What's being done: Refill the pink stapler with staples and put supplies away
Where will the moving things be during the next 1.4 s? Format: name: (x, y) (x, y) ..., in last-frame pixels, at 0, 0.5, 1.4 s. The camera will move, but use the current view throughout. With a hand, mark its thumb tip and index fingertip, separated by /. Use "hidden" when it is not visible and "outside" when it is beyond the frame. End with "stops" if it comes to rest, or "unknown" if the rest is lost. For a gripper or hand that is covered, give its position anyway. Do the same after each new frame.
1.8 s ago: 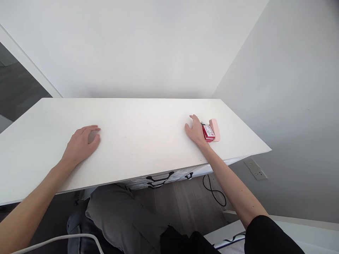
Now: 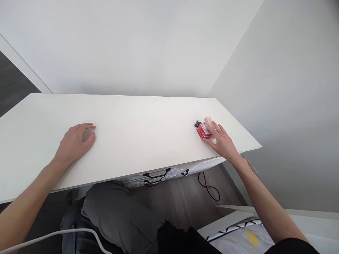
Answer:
right hand: (204, 139)/(204, 125) (205, 136)/(205, 126) (195, 127)/(194, 118)

